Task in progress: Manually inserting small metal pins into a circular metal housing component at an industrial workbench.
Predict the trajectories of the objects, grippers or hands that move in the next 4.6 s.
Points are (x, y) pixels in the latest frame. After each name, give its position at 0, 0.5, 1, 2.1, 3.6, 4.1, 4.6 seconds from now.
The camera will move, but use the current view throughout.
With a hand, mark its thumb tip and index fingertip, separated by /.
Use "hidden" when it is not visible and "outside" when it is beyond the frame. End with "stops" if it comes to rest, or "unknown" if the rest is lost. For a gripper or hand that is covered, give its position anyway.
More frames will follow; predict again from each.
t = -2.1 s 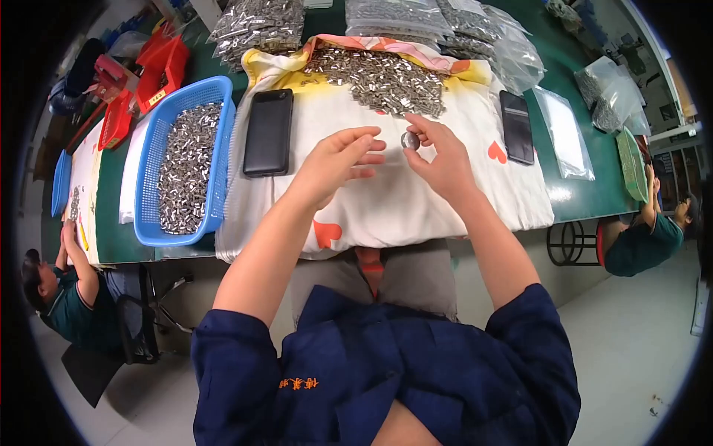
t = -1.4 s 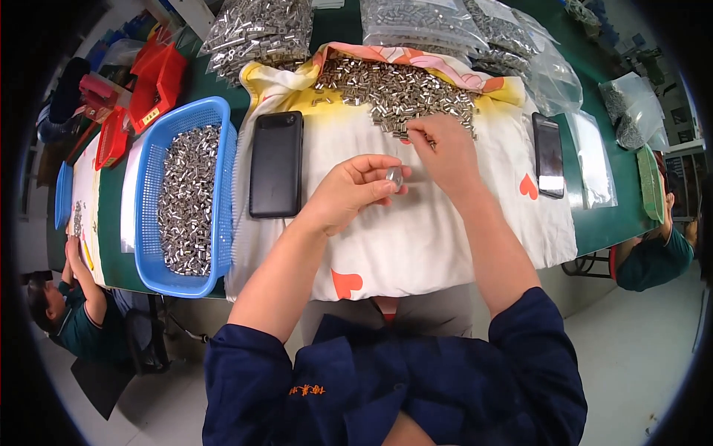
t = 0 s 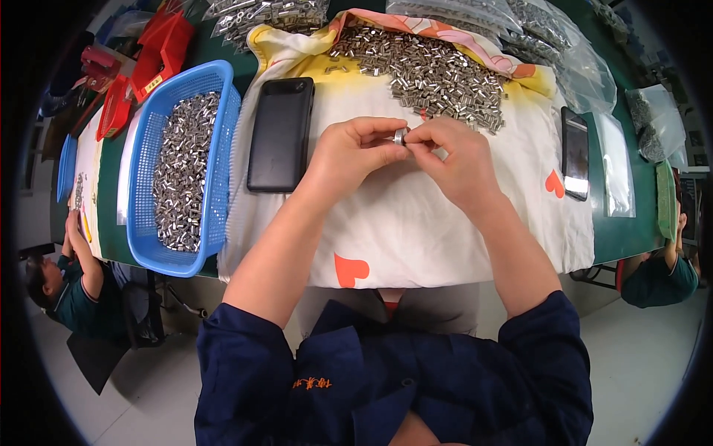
round metal ring housing: (400, 136) (413, 161) (416, 158) (408, 146) (403, 138) (413, 148) (403, 135)
small metal pin: (407, 155) (404, 188) (400, 220) stops
small metal pin: hidden hidden hidden (415, 147) (415, 188) stops
small metal pin: hidden hidden hidden hidden (410, 139) (389, 172) (369, 205)
left hand: (401, 150)/(401, 126) (415, 177)/(417, 153) (418, 175)/(419, 153) (411, 159)/(411, 136) (404, 152)/(403, 129) (414, 164)/(416, 142) (402, 147)/(403, 125)
right hand: (415, 145)/(415, 139) (443, 118)/(440, 114) (425, 120)/(426, 114) (423, 146)/(423, 140) (420, 146)/(418, 139) (439, 119)/(437, 114) (423, 138)/(419, 132)

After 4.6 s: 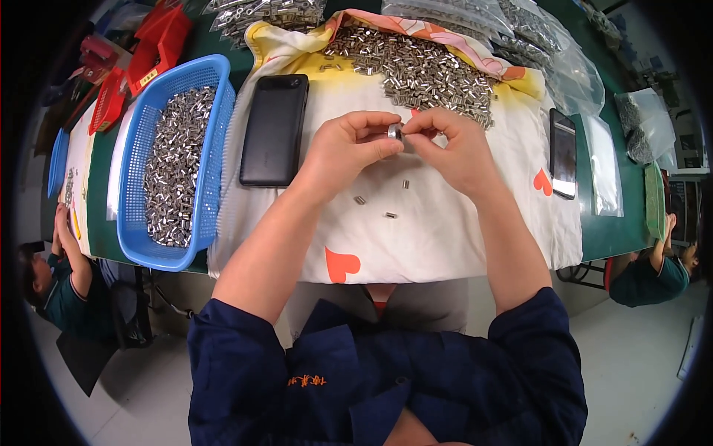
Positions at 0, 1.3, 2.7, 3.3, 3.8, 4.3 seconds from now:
round metal ring housing: (394, 132) (397, 133) (400, 137) (400, 138) (406, 148) (402, 138)
small metal pin: (402, 132) (401, 205) stops
small metal pin: hidden (407, 135) (388, 186) stops
small metal pin: hidden hidden hidden (408, 140) (384, 192) (384, 192)
left hand: (394, 144)/(395, 123) (395, 146)/(396, 123) (400, 150)/(401, 128) (400, 150)/(400, 130) (410, 163)/(410, 142) (402, 150)/(404, 130)
right hand: (415, 135)/(411, 129) (418, 141)/(416, 137) (440, 118)/(437, 115) (419, 145)/(417, 138) (425, 119)/(428, 117) (428, 127)/(427, 121)

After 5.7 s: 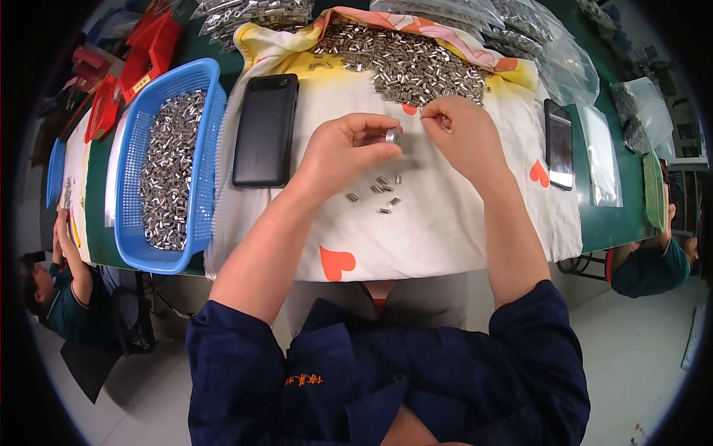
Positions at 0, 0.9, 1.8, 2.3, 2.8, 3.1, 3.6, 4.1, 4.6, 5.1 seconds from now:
small metal pin: hidden hidden (395, 129) (392, 128) (355, 192) stops
right hand: (430, 120)/(430, 117) (420, 129)/(416, 120) (411, 133)/(406, 128) (406, 132)/(404, 126) (421, 111)/(421, 106) (418, 114)/(418, 109) (408, 135)/(405, 128) (405, 136)/(402, 130) (414, 112)/(409, 101) (409, 116)/(403, 107)

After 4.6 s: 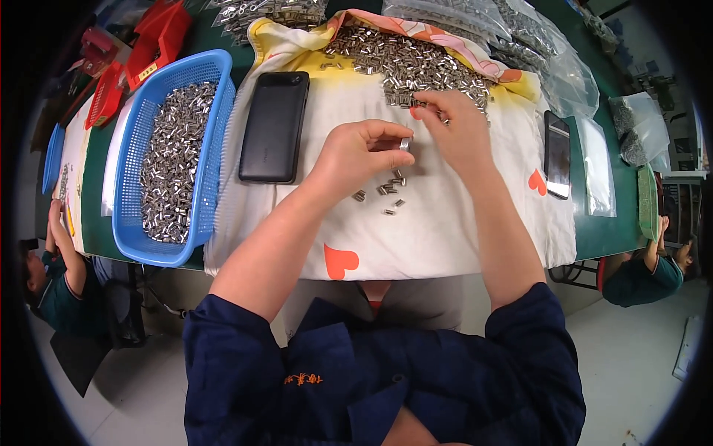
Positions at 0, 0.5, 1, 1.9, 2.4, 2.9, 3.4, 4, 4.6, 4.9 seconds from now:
round metal ring housing: (405, 144) (398, 134) (394, 127) (394, 129) (402, 137) (392, 122) (391, 125) (393, 119) (405, 158) (391, 128)
small metal pin: hidden hidden hidden hidden hidden hidden (419, 169) (411, 156) (403, 143) (399, 136)
left hand: (406, 156)/(406, 136) (401, 145)/(402, 126) (393, 138)/(393, 119) (395, 141)/(395, 121) (402, 150)/(402, 131) (393, 131)/(392, 114) (394, 134)/(394, 115) (394, 131)/(392, 112) (401, 167)/(408, 147) (388, 139)/(389, 118)
right hand: (419, 117)/(414, 105) (413, 120)/(409, 111) (413, 136)/(413, 132) (414, 137)/(414, 131) (415, 114)/(414, 104) (421, 131)/(416, 126) (421, 135)/(412, 129) (440, 189)/(436, 186) (421, 117)/(416, 107) (408, 136)/(404, 130)

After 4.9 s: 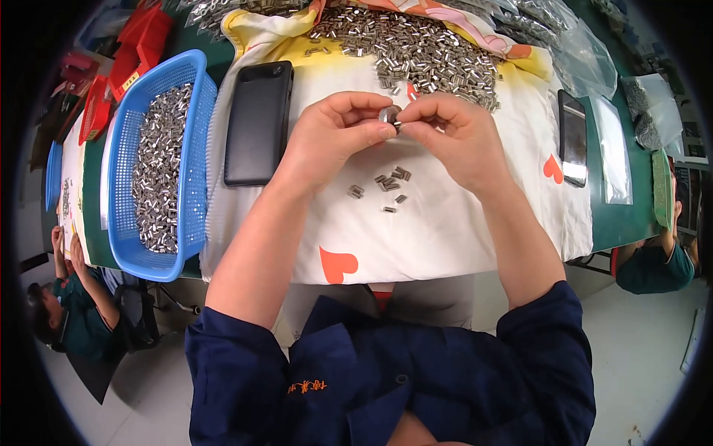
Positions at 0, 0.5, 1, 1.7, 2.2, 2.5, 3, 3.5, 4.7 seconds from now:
round metal ring housing: (389, 116) (390, 119) (403, 133) (394, 116) (393, 120) (401, 127) (396, 120) stops
left hand: (386, 128)/(386, 104) (390, 132)/(390, 109) (401, 147)/(405, 122) (391, 132)/(393, 104) (395, 133)/(394, 110) (401, 141)/(401, 116) (397, 132)/(399, 109) stops
right hand: (408, 124)/(403, 118) (409, 127)/(407, 121) (426, 106)/(424, 102) (425, 116)/(420, 109) (414, 129)/(410, 121) (426, 106)/(426, 98) (418, 104)/(418, 102) (412, 124)/(412, 119) (426, 108)/(425, 104)

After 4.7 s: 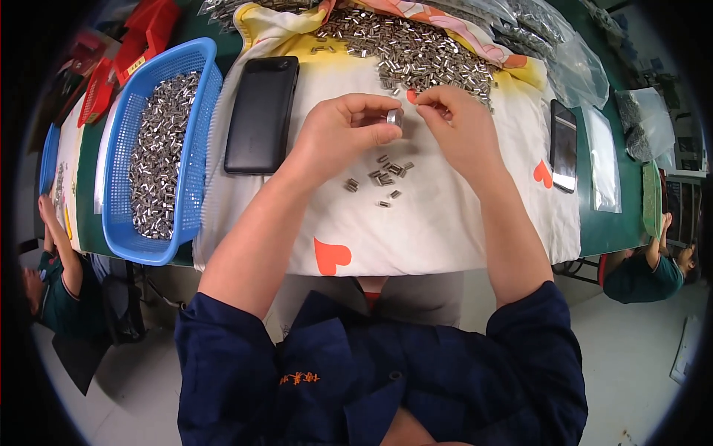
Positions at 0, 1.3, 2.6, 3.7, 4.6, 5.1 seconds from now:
round metal ring housing: (394, 117) hidden hidden hidden (426, 108) (409, 97)
left hand: (391, 132)/(395, 108) (422, 146)/(423, 117) (422, 114)/(413, 92) (416, 153)/(417, 128) (417, 125)/(418, 106) (413, 114)/(415, 98)
right hand: (424, 110)/(423, 107) (418, 97)/(412, 90) (441, 101)/(440, 92) (448, 97)/(450, 89) (458, 107)/(460, 104) (446, 101)/(446, 95)

